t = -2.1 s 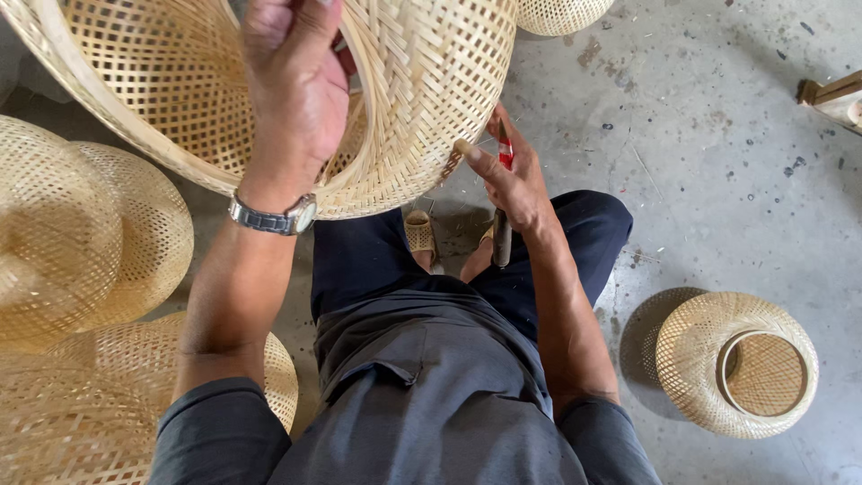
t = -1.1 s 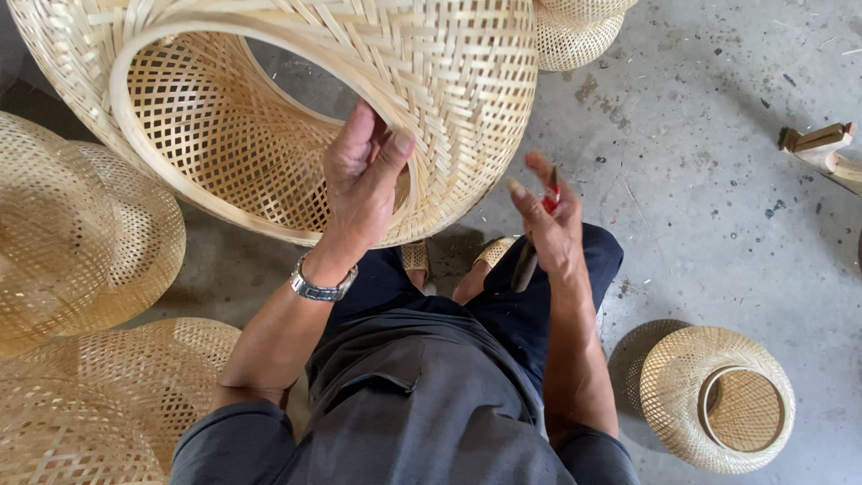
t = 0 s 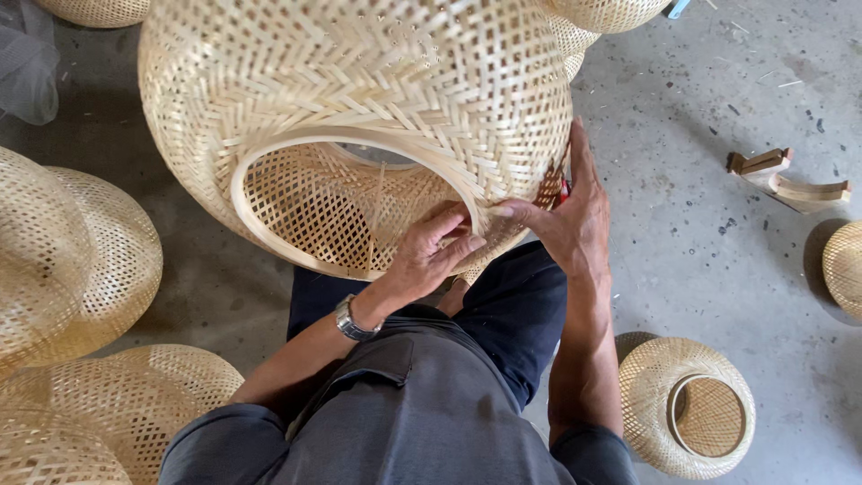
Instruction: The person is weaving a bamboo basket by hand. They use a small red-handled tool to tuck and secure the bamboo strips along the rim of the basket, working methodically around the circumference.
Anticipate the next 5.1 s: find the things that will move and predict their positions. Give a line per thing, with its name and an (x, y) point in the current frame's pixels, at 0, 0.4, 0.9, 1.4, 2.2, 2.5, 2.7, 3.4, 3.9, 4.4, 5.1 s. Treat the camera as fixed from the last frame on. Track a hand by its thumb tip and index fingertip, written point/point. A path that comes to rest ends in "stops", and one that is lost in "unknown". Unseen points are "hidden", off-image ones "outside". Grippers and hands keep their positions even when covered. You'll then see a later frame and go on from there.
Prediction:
large woven bamboo basket: (357, 115) (393, 130) (411, 136) (379, 97) (319, 59) (317, 54) (321, 60) (343, 80) (322, 106) stops
red-handled knife tool: (562, 191) (577, 232) (559, 278) (498, 295) (442, 275) (430, 271) (455, 266) (544, 249) (502, 185) (506, 182) (513, 176)
left hand: (479, 243)/(486, 213) (333, 189)/(359, 140) (389, 123)/(404, 109) (407, 82)/(430, 94) (407, 93)/(418, 91) (405, 88)/(402, 83) (376, 83)/(375, 68) (385, 107)/(379, 89) (386, 137)/(395, 137) (369, 131)/(386, 105) (354, 128)/(371, 100)
right hand: (495, 214)/(581, 124) (521, 242)/(590, 157) (515, 254)/(573, 204) (463, 258)/(466, 233) (407, 248)/(414, 225) (386, 257)/(394, 233) (407, 266)/(410, 247) (563, 204)/(545, 199) (493, 182)/(504, 146) (496, 166)/(510, 128) (493, 172)/(514, 125)

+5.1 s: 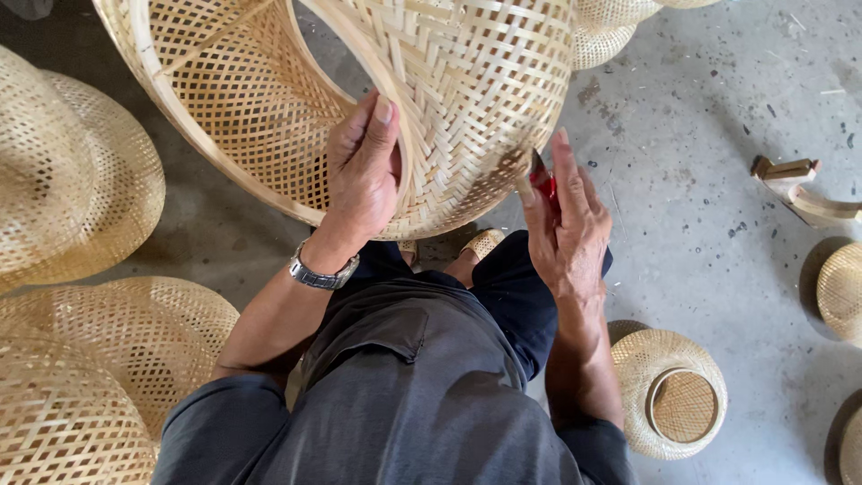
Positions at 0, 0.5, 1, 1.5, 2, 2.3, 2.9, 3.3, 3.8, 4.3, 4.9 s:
large woven bamboo basket: (343, 84) (366, 88) stops
red-handled knife tool: (547, 191) (577, 190) (578, 187) (576, 190) (587, 193) (591, 195) (587, 206) (595, 193) (629, 182) (605, 240) (616, 196)
left hand: (381, 113)/(405, 81) (375, 114)/(400, 98) (379, 119)/(399, 105) (376, 116)/(398, 97) (379, 117)/(404, 111) (381, 117)/(406, 124) (379, 119)/(399, 103) (372, 113)/(397, 94) (372, 108)/(393, 113) (406, 128)/(404, 96) (411, 148)/(407, 124)
right hand: (525, 181)/(561, 135) (500, 174)/(552, 101) (497, 174)/(534, 106) (501, 171)/(539, 101) (500, 174)/(536, 100) (501, 174)/(538, 98) (501, 167)/(499, 124) (506, 163)/(498, 127) (509, 138)/(508, 106) (539, 203)/(554, 168) (518, 177)/(557, 91)

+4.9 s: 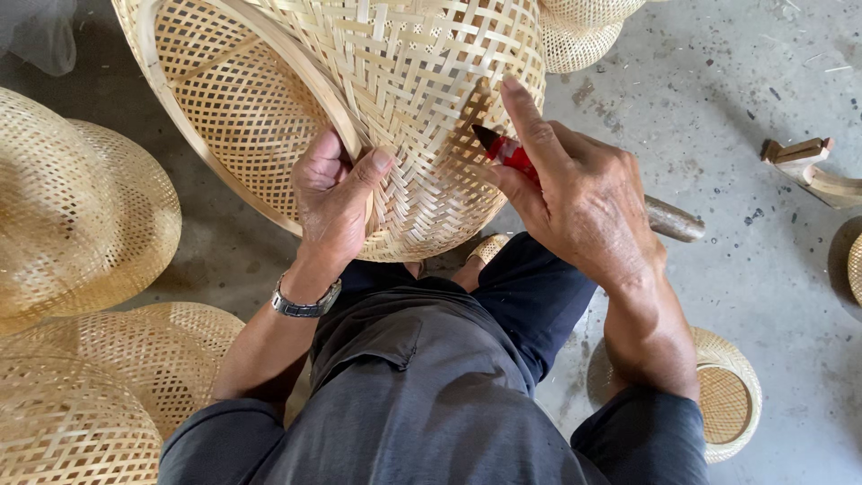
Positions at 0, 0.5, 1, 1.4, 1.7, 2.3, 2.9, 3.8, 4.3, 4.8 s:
large woven bamboo basket: (334, 97) (333, 97) (340, 100) (363, 106) (390, 112) (281, 108) (266, 117) (259, 142) stops
red-handled knife tool: (582, 183) (579, 182) (581, 188) (573, 164) (581, 202) (527, 267) (519, 281) (550, 200) (550, 205) (512, 240)
left hand: (383, 157)/(378, 134) (383, 157)/(377, 130) (380, 161)/(379, 132) (289, 111)/(362, 101) (338, 26)/(365, 14) (333, 30)/outside (311, 42)/(317, 34) (335, 53)/(344, 86) (340, 54)/(346, 77) (337, 59)/(334, 100)
right hand: (487, 175)/(512, 88) (483, 169)/(485, 99) (521, 140)/(537, 95) (516, 210)/(576, 98) (525, 201)/(587, 106) (561, 211)/(529, 202) (517, 207)/(512, 186) (466, 191)/(481, 118) (467, 178)/(444, 141) (450, 204)/(437, 168)

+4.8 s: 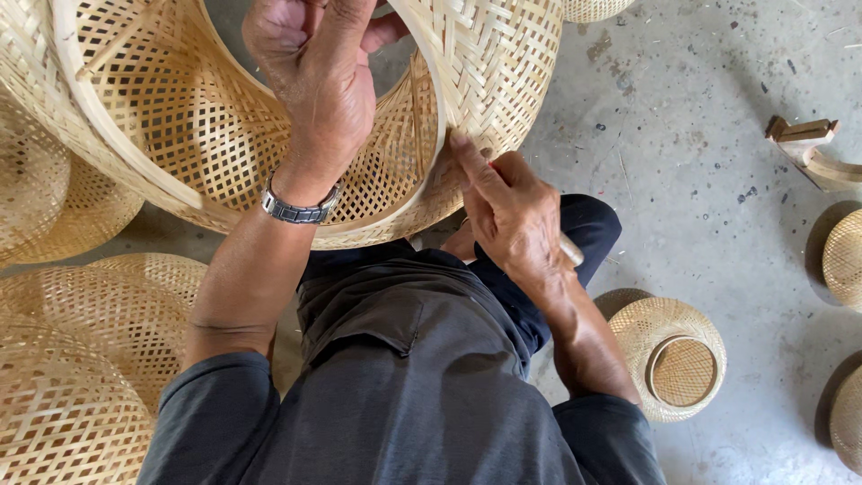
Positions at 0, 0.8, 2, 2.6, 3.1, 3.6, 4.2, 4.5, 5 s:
large woven bamboo basket: (263, 88) (259, 86) (271, 85) (281, 84) (288, 88) (298, 86) stops
red-handled knife tool: (532, 218) (562, 177) (533, 218) (573, 189) (594, 171) (595, 176) (626, 119) (577, 181) (557, 187)
left hand: outside/(351, 43) outside/(330, 37) outside/(331, 42) outside/(354, 15) outside outside outside outside outside
right hand: (467, 174)/(459, 133) (491, 153)/(529, 83) (443, 220)/(424, 183) (517, 159)/(552, 106) (485, 159)/(495, 79) (501, 144)/(472, 112) (606, 91)/(656, 37) (519, 150)/(553, 87) (469, 162)/(471, 96)

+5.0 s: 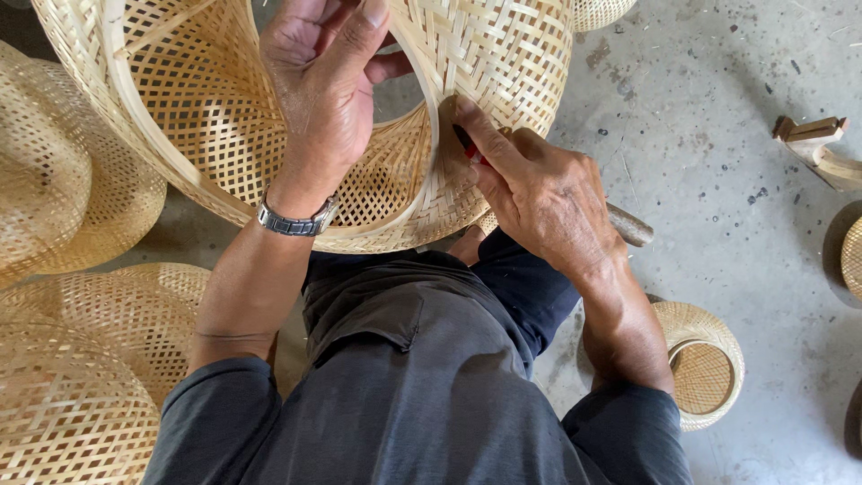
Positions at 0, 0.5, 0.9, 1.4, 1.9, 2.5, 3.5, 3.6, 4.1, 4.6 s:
large woven bamboo basket: (303, 92) (307, 90) (318, 85) (323, 83) (327, 80) (274, 85) (259, 81) (259, 79) (260, 82) (266, 81)
red-handled knife tool: (552, 186) (609, 157) (612, 161) (612, 162) (627, 161) (507, 218) (540, 166) (534, 166) (545, 169) (536, 179)
left hand: (370, 10)/outside (366, 15)/outside (370, 12)/outside (374, 13)/outside (373, 4)/outside (388, 57)/(370, 7) (356, 53)/outside (356, 51)/outside (362, 55)/outside (357, 56)/(348, 4)
right hand: (466, 165)/(466, 100) (548, 116)/(570, 60) (511, 154)/(523, 70) (520, 127)/(523, 86) (526, 155)/(534, 84) (492, 148)/(529, 78) (506, 147)/(539, 98) (498, 152)/(542, 82) (465, 145)/(511, 53) (491, 166)/(539, 93)

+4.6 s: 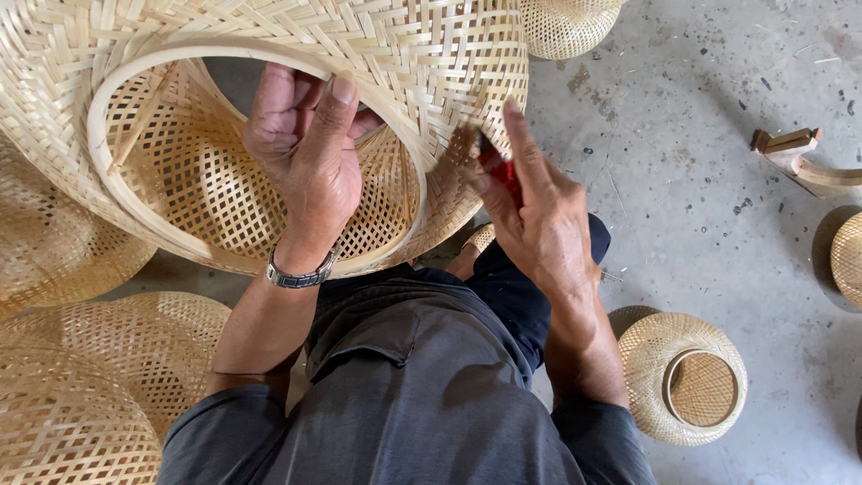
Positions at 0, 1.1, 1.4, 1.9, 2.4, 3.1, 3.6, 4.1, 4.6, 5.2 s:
large woven bamboo basket: (256, 115) (284, 94) (338, 93) (340, 115) (313, 106) (360, 99) (329, 93) (273, 96) (264, 109) (275, 104)
red-handled knife tool: (519, 191) (474, 147) (492, 166) (564, 177) (535, 213) (528, 226) (522, 224) (538, 206) (545, 192) (504, 238)
left hand: (339, 87)/(329, 42) (459, 170)/(439, 145) (372, 157)/(366, 98) (354, 20)/(365, 6) (365, 7)/outside outside (343, 8)/outside (353, 27)/outside (360, 35)/outside (345, 22)/outside
right hand: (475, 181)/(514, 111) (424, 136)/(428, 96) (455, 154)/(448, 117) (556, 162)/(582, 120) (507, 204)/(555, 150) (499, 213)/(554, 158) (499, 213)/(544, 158) (468, 184)/(520, 119) (461, 169)/(482, 100) (438, 241)/(418, 216)

